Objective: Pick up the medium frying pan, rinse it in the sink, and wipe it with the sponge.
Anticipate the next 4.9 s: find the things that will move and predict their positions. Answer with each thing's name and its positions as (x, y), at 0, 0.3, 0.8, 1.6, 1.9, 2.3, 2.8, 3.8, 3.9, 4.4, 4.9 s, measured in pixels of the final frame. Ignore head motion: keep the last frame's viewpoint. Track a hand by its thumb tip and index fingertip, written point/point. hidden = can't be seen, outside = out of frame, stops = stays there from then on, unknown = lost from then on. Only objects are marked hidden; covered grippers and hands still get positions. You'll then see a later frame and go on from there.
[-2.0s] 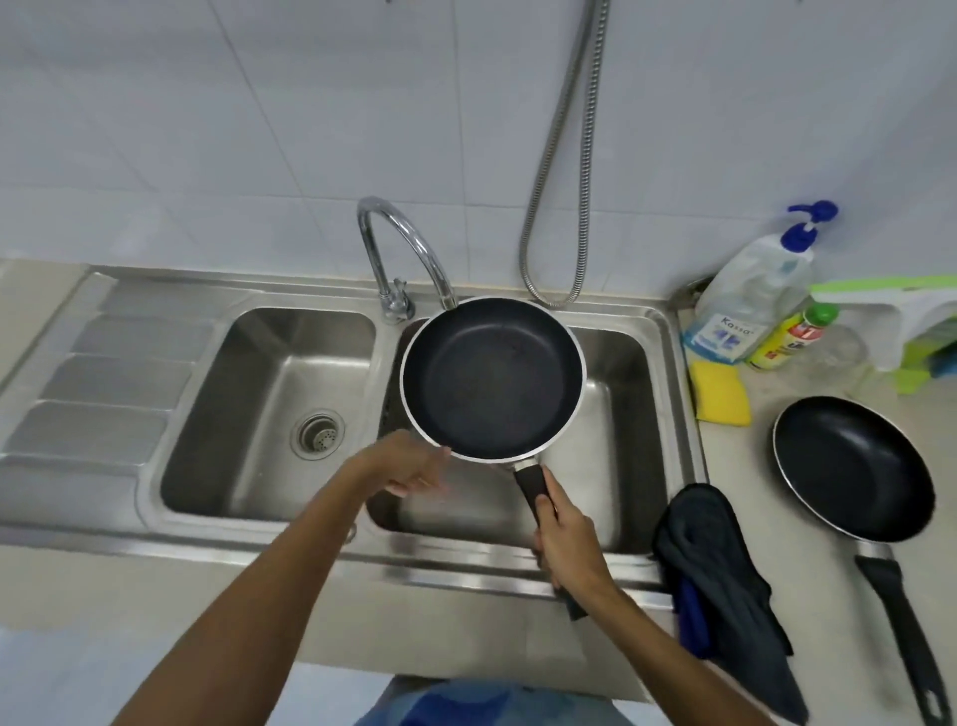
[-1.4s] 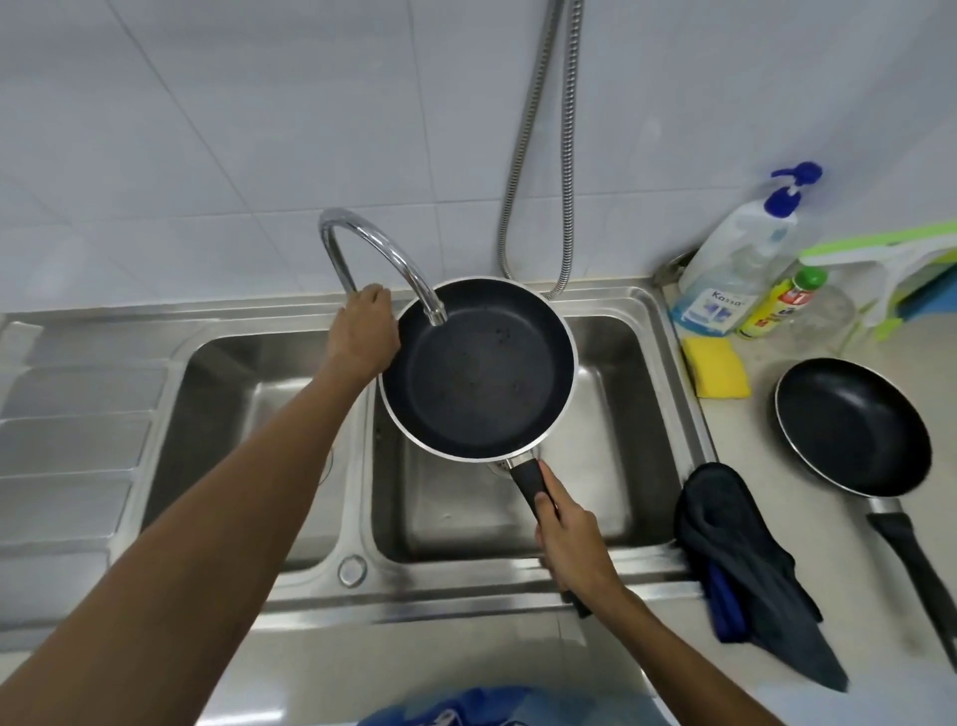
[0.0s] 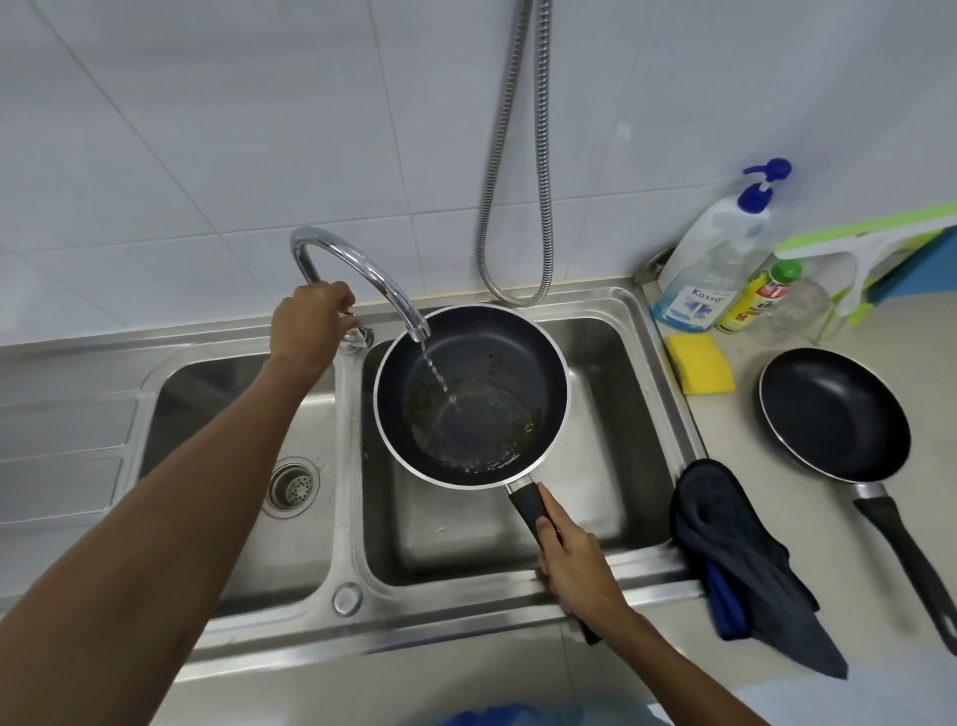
black frying pan with silver rim and purple underside: (471, 397) (470, 400) (464, 405) (503, 397) (508, 401) (502, 417) (495, 421) (488, 431) stops
yellow sponge: (700, 362) (700, 362) (700, 362) (705, 357) (691, 348) (614, 341) (500, 368) (413, 435) (437, 392) (424, 453) (489, 468)
left hand: (352, 321)/(343, 307) (361, 321)/(349, 303) (507, 497)/(503, 531) (554, 508)/(557, 530) (550, 527)/(551, 547) (546, 547)/(540, 570) (511, 573)/(505, 589) (498, 581)/(491, 599) (496, 583)/(487, 603) (510, 580)/(507, 602) (515, 569)/(514, 589)
right hand: (541, 519)/(536, 479) (549, 517)/(538, 480) (537, 537)/(522, 503) (693, 398)/(705, 393) (676, 376)/(701, 358) (620, 368)/(624, 330) (524, 397)/(504, 371) (420, 456)/(409, 424) (450, 415)/(440, 381) (447, 475)/(419, 444) (516, 485)/(486, 459)

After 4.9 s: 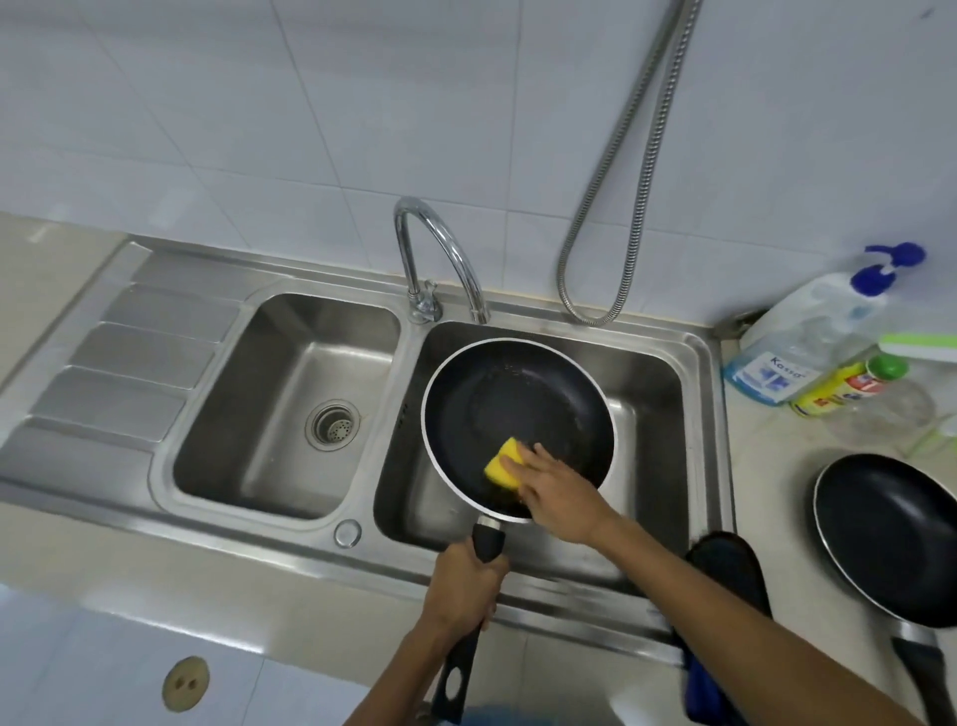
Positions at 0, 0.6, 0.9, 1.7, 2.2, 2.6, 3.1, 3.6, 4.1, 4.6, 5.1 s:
black frying pan with silver rim and purple underside: (517, 430) (519, 432) (521, 437) (505, 443) (494, 453) (497, 447) (521, 443) (533, 440) (523, 431) (520, 425) (515, 418)
yellow sponge: (507, 464) (558, 406) (503, 481) (578, 435) (620, 420) (616, 438) (759, 432) (767, 445) stops
left hand: (500, 563)/(492, 579) (504, 562)/(497, 578) (506, 565)/(504, 583) (498, 568)/(486, 576) (483, 579)/(475, 586) (487, 572)/(483, 580) (512, 566)/(506, 575) (548, 519)/(550, 561) (532, 506)/(566, 549) (513, 520)/(510, 556) (435, 312)/(442, 281)
right hand: (527, 489)/(507, 456) (573, 429)/(564, 402) (497, 482)/(514, 506) (560, 395)/(560, 405) (635, 396)/(622, 434) (618, 399)/(614, 424) (710, 446)/(760, 438) (565, 503)/(566, 507) (571, 541)/(550, 553) (549, 550)/(540, 528) (545, 572)/(558, 534)

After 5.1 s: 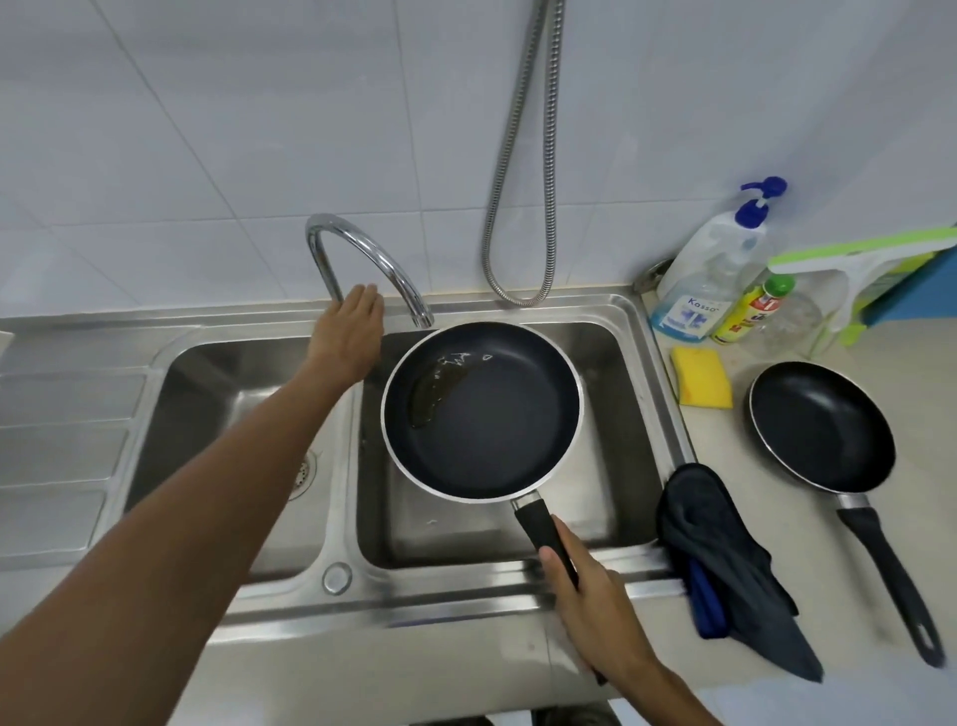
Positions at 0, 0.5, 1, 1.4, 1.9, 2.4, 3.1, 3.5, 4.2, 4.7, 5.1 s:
black frying pan with silver rim and purple underside: (481, 412) (491, 394) (484, 397) (508, 399) (490, 422) (486, 423) (521, 442) (532, 424) (551, 384) (558, 377) (543, 375)
chrome faucet lever: (359, 304) (371, 347) stops
left hand: (372, 328)/(372, 295) (374, 410)/(370, 366) (499, 489)/(534, 531) (611, 478)/(628, 501) (587, 501)/(595, 526) (576, 503)/(597, 525) (607, 490)/(630, 511) (632, 460)/(662, 504) (662, 472)/(704, 504) (417, 437)/(416, 457) unknown
right hand: (549, 549)/(550, 510) (562, 534)/(564, 495) (561, 520)/(554, 482) (602, 529)/(591, 485) (591, 544)/(571, 505) (596, 538)/(580, 519) (626, 546)/(605, 487) (654, 532)/(630, 474) (668, 532)/(658, 480) (646, 537)/(650, 474) (636, 550)/(635, 477)

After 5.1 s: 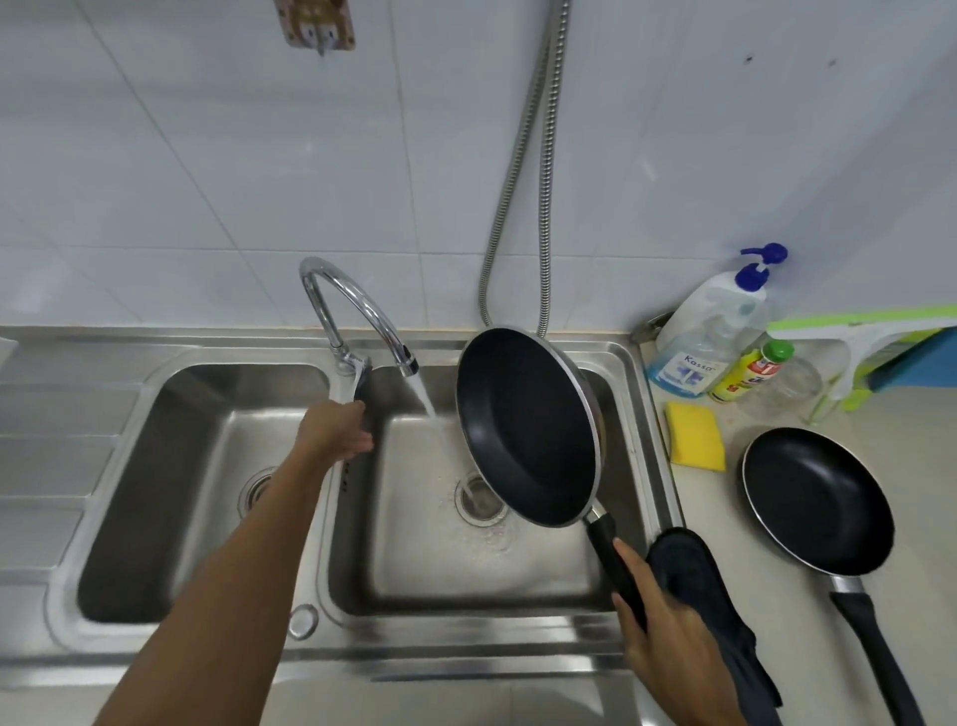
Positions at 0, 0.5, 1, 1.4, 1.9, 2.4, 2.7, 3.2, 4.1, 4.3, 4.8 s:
black frying pan with silver rim and purple underside: (529, 427) (525, 419) (515, 411) (520, 408) (521, 404) (513, 413) (507, 420) (518, 465) (529, 485) (529, 479) (546, 468)
dark grey and blue cloth: (713, 614) (713, 614) (713, 614) (713, 614) (713, 614) (713, 614) (713, 614) (713, 614) (678, 562) (571, 470) (449, 409)
chrome faucet lever: (360, 381) (360, 377) (355, 377) (356, 368) (363, 349) (354, 350) stops
right hand: (611, 622)/(614, 544) (612, 597)/(617, 527) (606, 582)/(612, 515) (610, 579)/(617, 515) (610, 572)/(617, 510) (622, 580)/(623, 513) (617, 602)/(614, 531) (605, 637)/(606, 629) (681, 534)/(673, 502) (574, 478)/(564, 453) (452, 443)/(444, 401)

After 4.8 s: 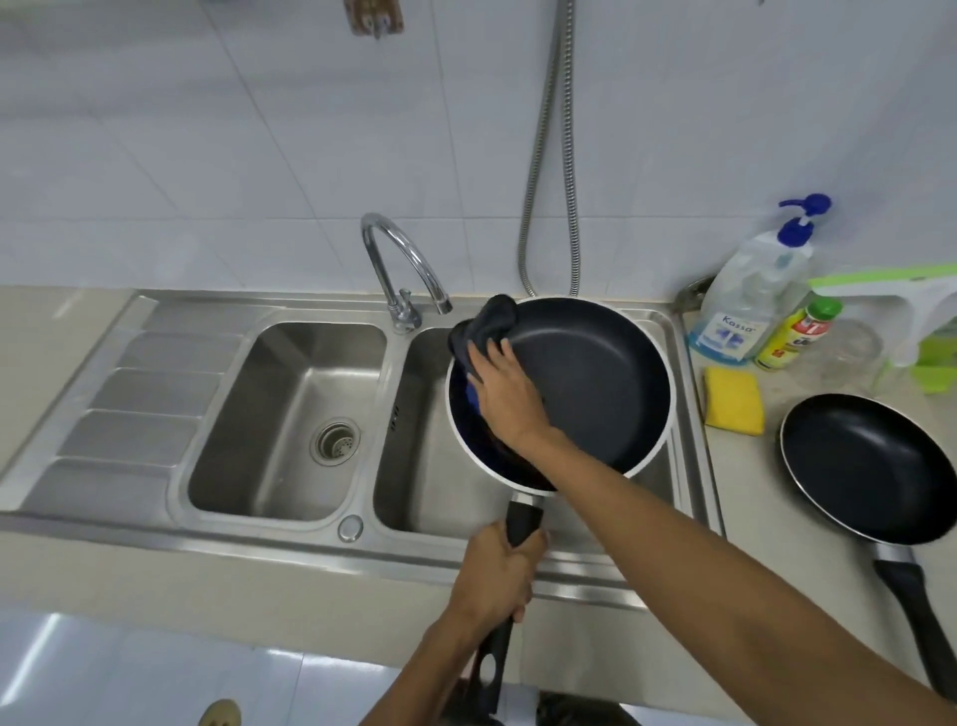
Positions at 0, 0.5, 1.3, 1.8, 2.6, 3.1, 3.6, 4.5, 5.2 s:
black frying pan with silver rim and purple underside: (559, 395) (550, 390) (523, 370) (538, 415) (534, 397) (556, 401) (523, 404) (565, 406) (755, 479)
dark grey and blue cloth: (481, 352) (449, 383) (428, 405) (605, 400) (573, 411) (505, 342) (676, 434) (791, 589) (791, 589)
left hand: (548, 536)/(532, 556) (524, 523)/(512, 543) (509, 507)/(492, 527) (516, 544)/(493, 564) (515, 519)/(490, 545) (529, 535)/(500, 550) (516, 525)/(493, 545) (610, 533)/(622, 577) (833, 648)/(792, 655)
right hand: (482, 381)/(477, 344) (473, 413)/(451, 383) (455, 428)/(439, 401) (593, 417)/(585, 405) (571, 438)/(564, 410) (501, 359)/(505, 345) (686, 413)/(694, 407) (620, 617)/(626, 561) outside

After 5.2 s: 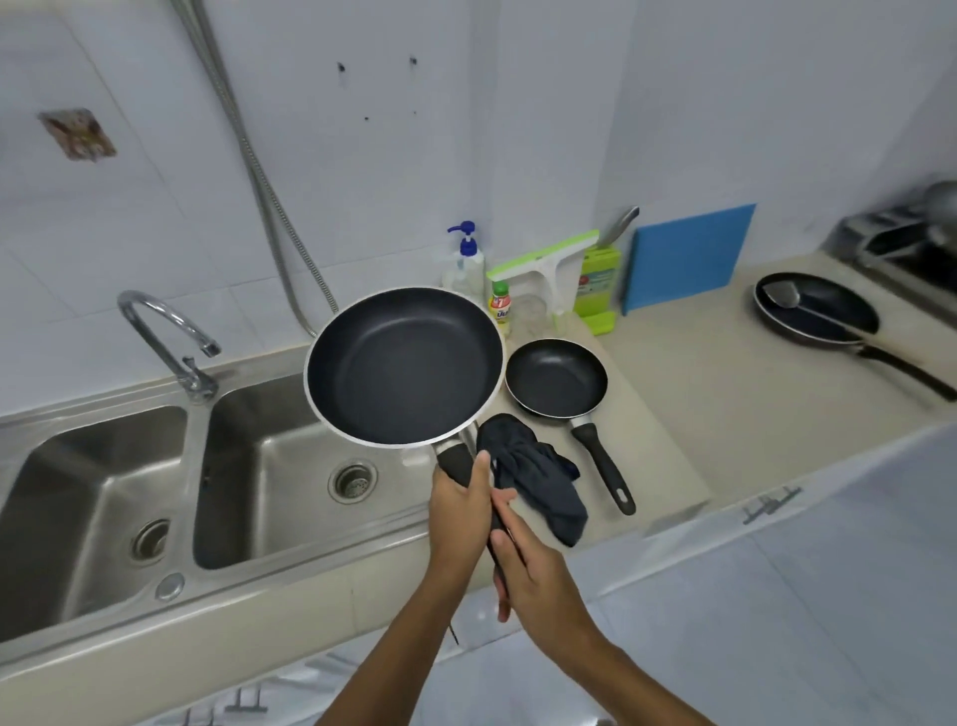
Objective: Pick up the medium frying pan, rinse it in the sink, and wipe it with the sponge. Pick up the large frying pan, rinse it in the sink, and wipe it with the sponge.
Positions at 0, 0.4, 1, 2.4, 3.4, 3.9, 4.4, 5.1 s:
black frying pan with silver rim and purple underside: (405, 367) (566, 319) (723, 332) (687, 358) stops
left hand: (484, 452)/(479, 474) (680, 407)/(646, 402) (813, 399)/(784, 399) (763, 408)/(726, 408) (765, 407)/(724, 408) (769, 408)/(734, 407) (866, 361)/(827, 354) (896, 325)/(906, 357)
right hand: (495, 531)/(491, 488) (708, 482)/(702, 442) (831, 451)/(817, 425) (809, 433)/(780, 428) (806, 434)/(771, 434) (796, 434)/(781, 420) (911, 384)/(912, 365) (920, 336)/(898, 362)

